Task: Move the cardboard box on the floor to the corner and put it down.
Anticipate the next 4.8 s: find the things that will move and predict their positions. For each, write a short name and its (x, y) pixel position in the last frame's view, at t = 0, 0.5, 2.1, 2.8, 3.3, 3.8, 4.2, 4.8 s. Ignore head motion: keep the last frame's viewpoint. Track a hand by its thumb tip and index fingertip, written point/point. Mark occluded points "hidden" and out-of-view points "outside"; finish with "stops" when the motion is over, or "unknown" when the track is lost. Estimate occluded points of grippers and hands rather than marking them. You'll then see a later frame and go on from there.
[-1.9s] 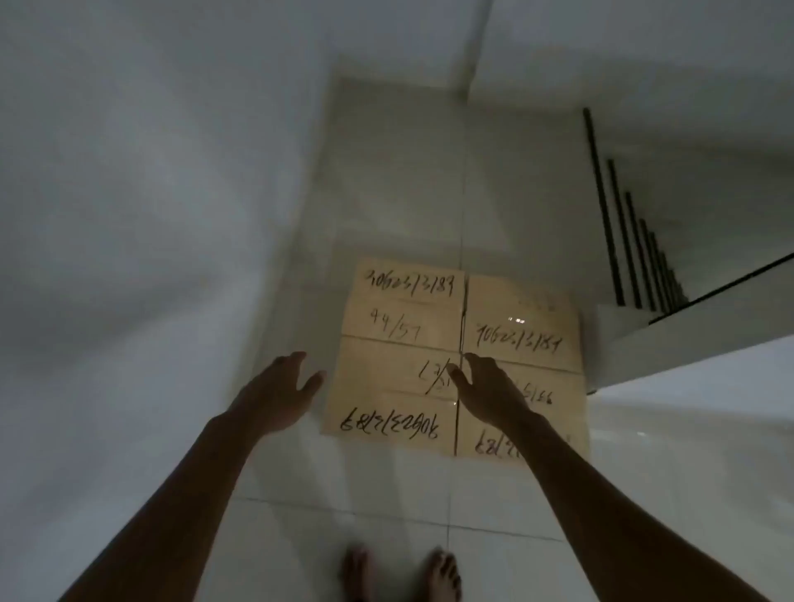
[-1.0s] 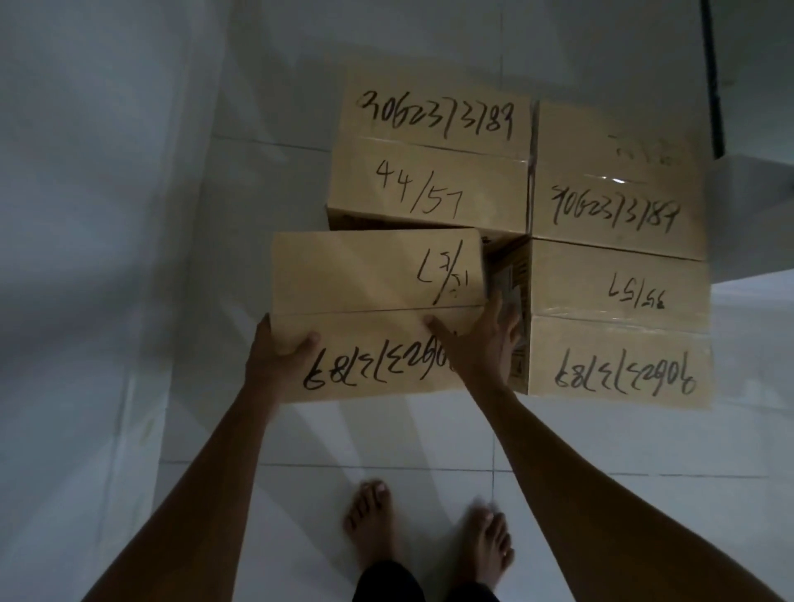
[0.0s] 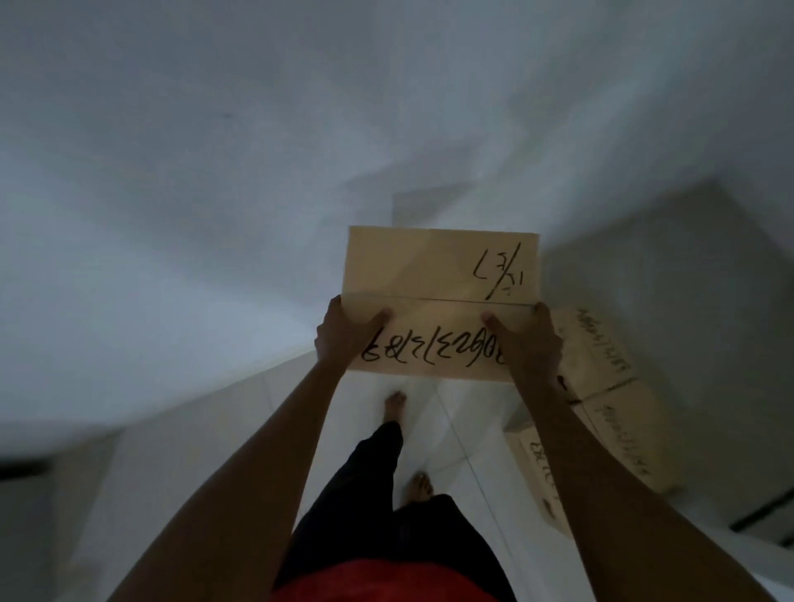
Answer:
cardboard box marked 15/57: (440, 302) (88, 438) (64, 486) (67, 475) stops
left hand: (386, 311)/(341, 302) outside (4, 519)/outside (39, 511)/(18, 503) (78, 456)/(83, 428) (333, 392)/(342, 362) (475, 355)/(479, 332) (551, 322)/(542, 309)
right hand: (481, 312)/(524, 306) (103, 430)/(166, 380) (70, 488)/(94, 468) (71, 477)/(97, 457) (144, 453)/(182, 429) (385, 421)/(422, 419) (526, 408)/(554, 420) (563, 368)/(582, 373)

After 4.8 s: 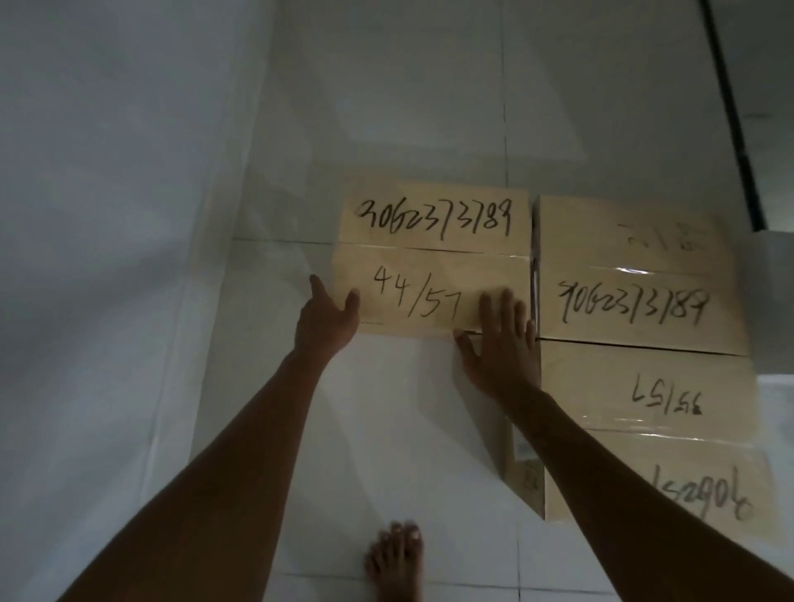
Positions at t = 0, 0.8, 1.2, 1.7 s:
cardboard box marked 44/57: (434, 257) (365, 341) hidden hidden
left hand: (355, 292)/(320, 286) (214, 485)/(198, 448) unknown
right hand: (461, 332)/(486, 298) (457, 416)/(500, 337) unknown

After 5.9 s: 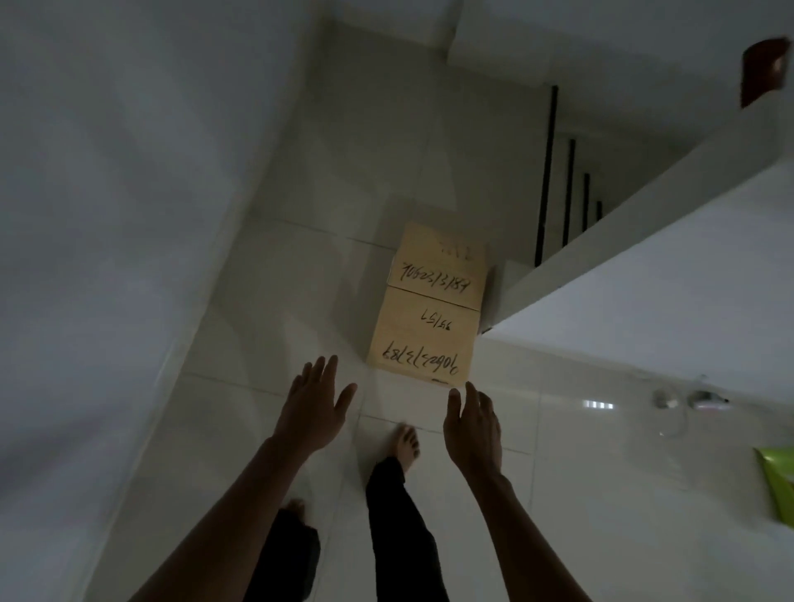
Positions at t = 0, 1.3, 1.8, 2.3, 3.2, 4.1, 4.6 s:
cardboard box marked 35/57: (424, 336) (301, 328) outside outside outside outside outside
left hand: (352, 381)/(330, 351) (208, 368)/(189, 366) outside outside outside outside outside
right hand: (455, 392)/(467, 383) (354, 323)/(390, 293) outside outside outside outside outside

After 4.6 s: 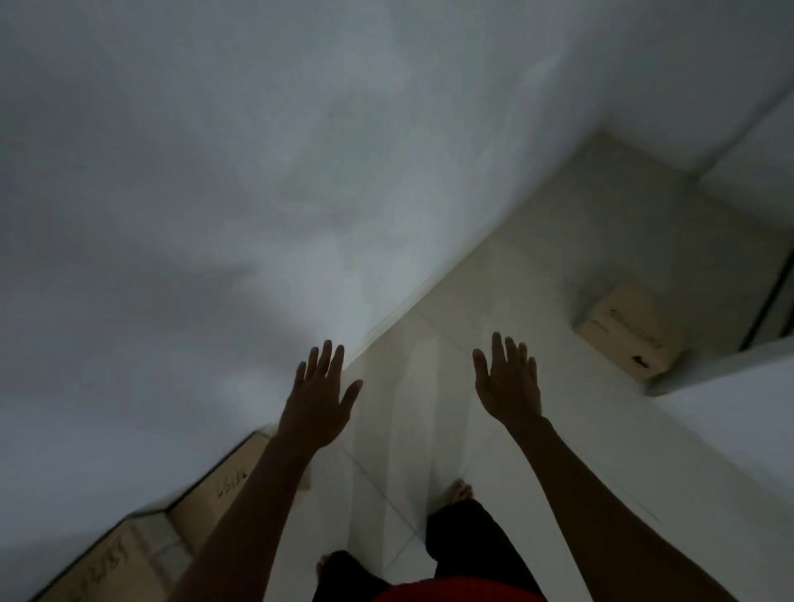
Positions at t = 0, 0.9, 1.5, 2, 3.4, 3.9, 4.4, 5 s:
cardboard box marked 21/57: (630, 331) (630, 331) (635, 322) (628, 261) (219, 511) (201, 503) (212, 507) (181, 517)
left hand: (355, 376)/(334, 341) (617, 260)/(610, 250) (611, 307)/(597, 299) (599, 252)/(577, 249) outside (164, 565)/(140, 578) (190, 555)/(168, 564) (176, 567)/(151, 569)
right hand: (479, 353)/(500, 335) (705, 297)/(712, 306) (661, 338)/(671, 351) (667, 272)/(674, 283) (278, 455)/(298, 425) (243, 468)/(260, 446) (253, 478)/(266, 457) (234, 495)/(246, 460)

